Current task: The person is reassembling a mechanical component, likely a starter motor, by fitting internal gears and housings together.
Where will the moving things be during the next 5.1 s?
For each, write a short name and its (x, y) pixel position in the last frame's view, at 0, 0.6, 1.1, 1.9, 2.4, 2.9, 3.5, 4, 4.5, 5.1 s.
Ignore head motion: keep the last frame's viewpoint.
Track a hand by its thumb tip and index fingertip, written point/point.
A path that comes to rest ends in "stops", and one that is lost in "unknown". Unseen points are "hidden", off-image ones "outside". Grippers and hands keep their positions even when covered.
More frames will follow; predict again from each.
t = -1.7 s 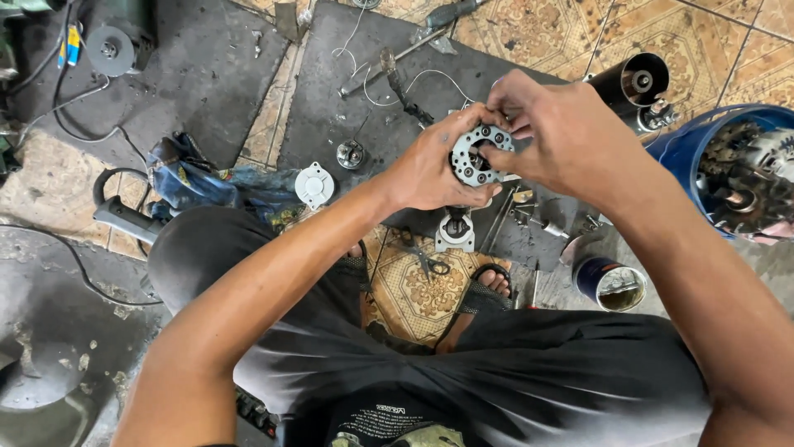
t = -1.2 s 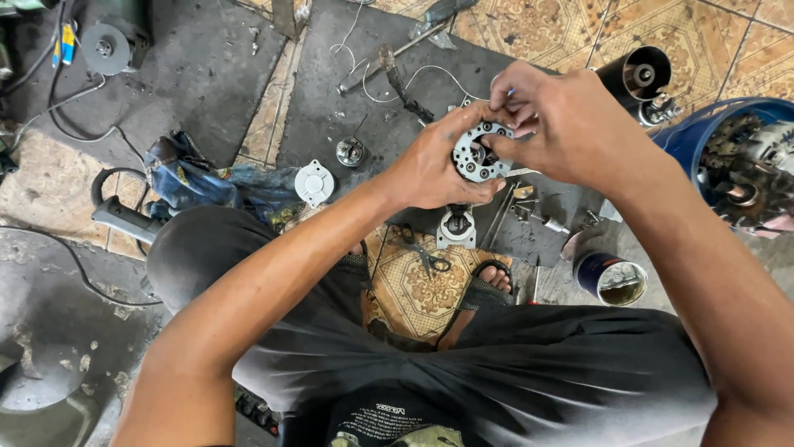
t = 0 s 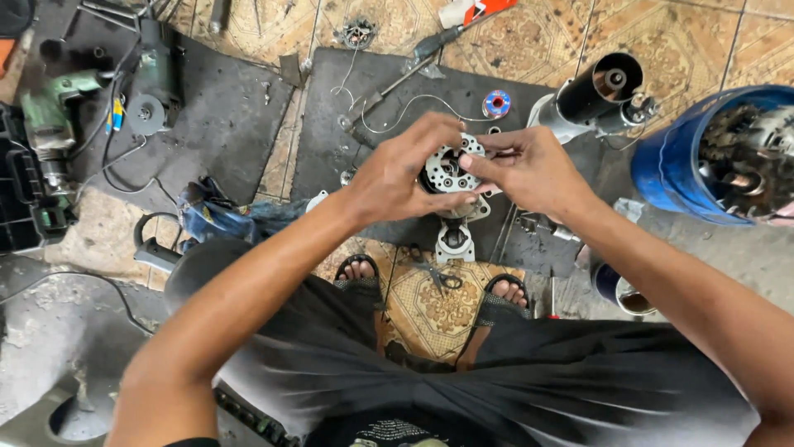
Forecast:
starter motor with round silver brush plate: (454, 166) (455, 170) (455, 171) (450, 169) (434, 169) (422, 168) (429, 160) (430, 162) (434, 166) (440, 162)
left hand: (472, 196)/(461, 144) (469, 201)/(447, 171) (472, 199)/(444, 173) (464, 194)/(440, 172) (456, 177)/(446, 136) (432, 164)/(433, 133) (453, 169)/(442, 134) (458, 170)/(442, 136) (461, 187)/(449, 132) (459, 181)/(449, 132)
right hand: (467, 164)/(478, 147) (469, 167)/(470, 151) (472, 167)/(471, 151) (469, 162)/(467, 154) (451, 153)/(471, 139) (431, 174)/(431, 169) (443, 165)/(439, 169) (440, 165)/(439, 167) (428, 204)/(436, 162) (448, 187)/(440, 165)

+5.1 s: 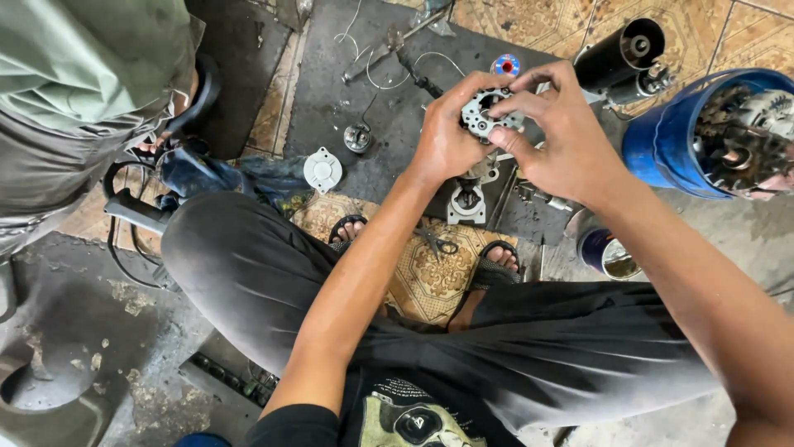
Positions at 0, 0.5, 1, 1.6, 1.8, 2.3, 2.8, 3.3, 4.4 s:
left hand: (504, 137)/(507, 81) (515, 143)/(501, 76) (504, 129)/(494, 92) (509, 138)/(508, 91) (511, 142)/(510, 91) (516, 141)/(511, 95) (513, 146)/(507, 94) (513, 149)/(509, 101) (516, 146)/(512, 102)
right hand: (500, 140)/(494, 116) (489, 137)/(497, 102) (518, 136)/(496, 109) (535, 138)/(510, 118) (532, 143)/(510, 123) (519, 152)/(513, 127) (491, 147)/(504, 123) (489, 148)/(501, 128) (492, 151)/(499, 132)

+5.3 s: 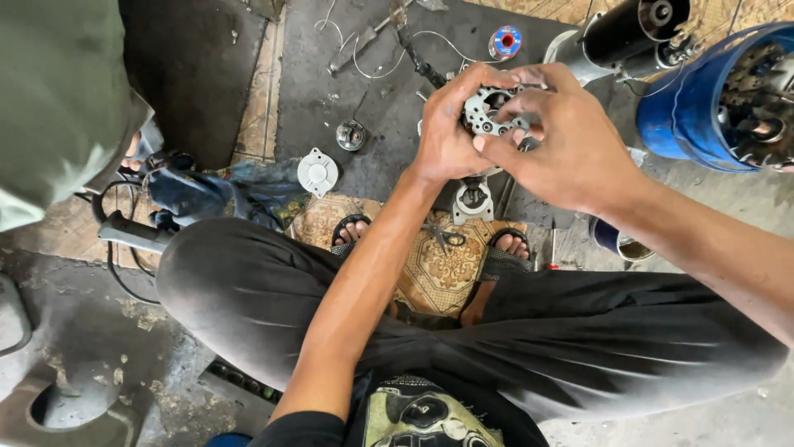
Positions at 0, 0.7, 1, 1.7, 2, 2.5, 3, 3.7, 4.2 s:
left hand: (523, 135)/(510, 86) (524, 137)/(519, 84) (525, 128)/(515, 83) (509, 133)/(509, 81) (506, 135)/(506, 73) (517, 138)/(514, 82) (514, 148)/(521, 89) (511, 142)/(510, 87) (509, 134)/(499, 92)
right hand: (488, 148)/(505, 126) (494, 140)/(504, 116) (487, 142)/(502, 118) (563, 149)/(517, 109) (539, 125)/(515, 104) (545, 121)/(521, 99) (542, 140)/(524, 112) (520, 103)/(524, 76) (515, 90)/(510, 69)

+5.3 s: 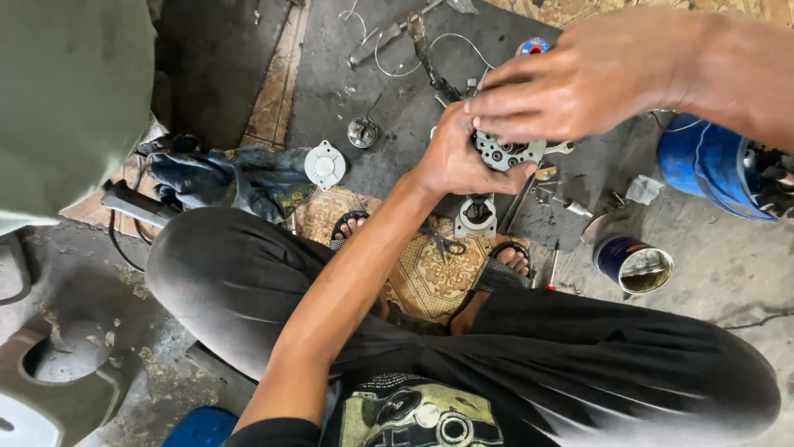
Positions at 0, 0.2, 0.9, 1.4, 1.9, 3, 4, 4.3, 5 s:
left hand: (525, 167)/(518, 117) (530, 160)/(513, 110) (530, 158)/(511, 115) (528, 159)/(511, 119) (523, 163)/(521, 116) (526, 158)/(529, 105) (502, 137)/(517, 109) (505, 137)/(518, 111) (508, 144)/(523, 108)
right hand: (541, 99)/(497, 113) (546, 97)/(510, 106) (544, 91)/(524, 99) (542, 94)/(525, 102) (536, 121)/(521, 100) (528, 181)/(514, 163) (536, 162)/(517, 151) (533, 156)/(522, 145) (534, 163)/(523, 144)

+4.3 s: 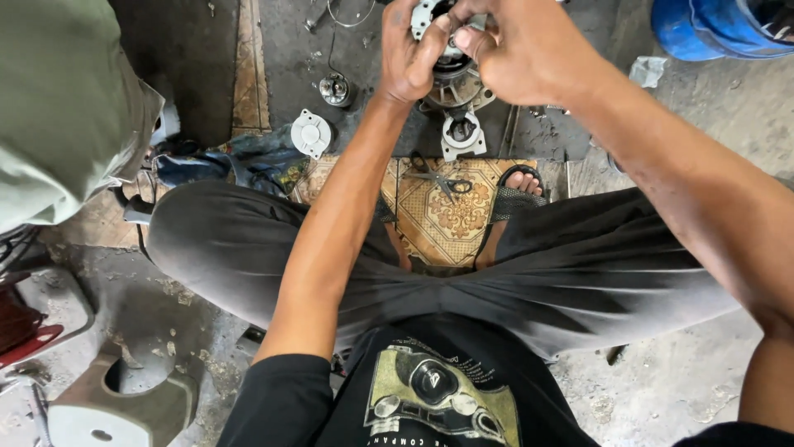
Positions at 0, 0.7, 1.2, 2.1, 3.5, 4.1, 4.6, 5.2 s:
starter motor with round silver brush plate: (444, 25) (449, 26) (448, 22) (426, 16) (439, 48) outside (416, 10) (414, 11)
left hand: (440, 27)/outside (445, 34)/outside (438, 27)/(447, 4) (465, 43)/outside (452, 118)/(393, 47) (438, 85)/outside (439, 31)/outside (439, 20)/outside
right hand: (471, 35)/(458, 28) (477, 45)/(461, 28) (472, 37)/(462, 28) outside (436, 85)/outside (425, 51)/outside (438, 21)/(413, 17) (440, 24)/(419, 28)

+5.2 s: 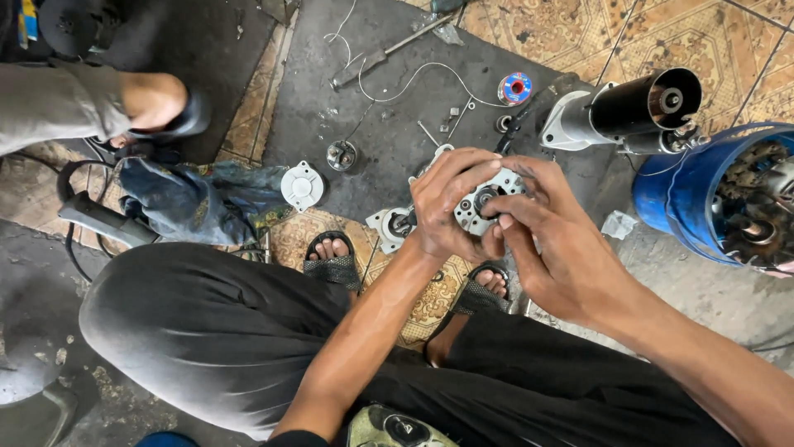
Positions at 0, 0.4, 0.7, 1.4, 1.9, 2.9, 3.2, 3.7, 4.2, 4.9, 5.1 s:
starter motor with round silver brush plate: (489, 201) (491, 201) (491, 202) (514, 216) (507, 214) (499, 210) stops
thin metal pick: hidden hidden hidden (431, 268) (448, 261) (537, 221) (534, 226) (527, 232) (555, 205) hidden hidden
left hand: (509, 217)/(498, 164) (508, 214)/(502, 164) (504, 219)/(500, 166) (524, 233)/(520, 184) (535, 236)/(514, 180) (534, 251)/(510, 171) (530, 233)/(505, 171) (509, 224)/(504, 171) (516, 228)/(505, 177) (529, 225)/(504, 175) (528, 227)/(505, 176)
right hand: (510, 226)/(488, 217) (510, 227)/(490, 217) (525, 238)/(494, 214) (456, 282)/(445, 266) (548, 270)/(537, 261) (471, 258)/(495, 226) (478, 258)/(488, 228) (478, 260)/(484, 236) (526, 224)/(539, 172) (516, 218)/(541, 240) (515, 217)/(543, 231)

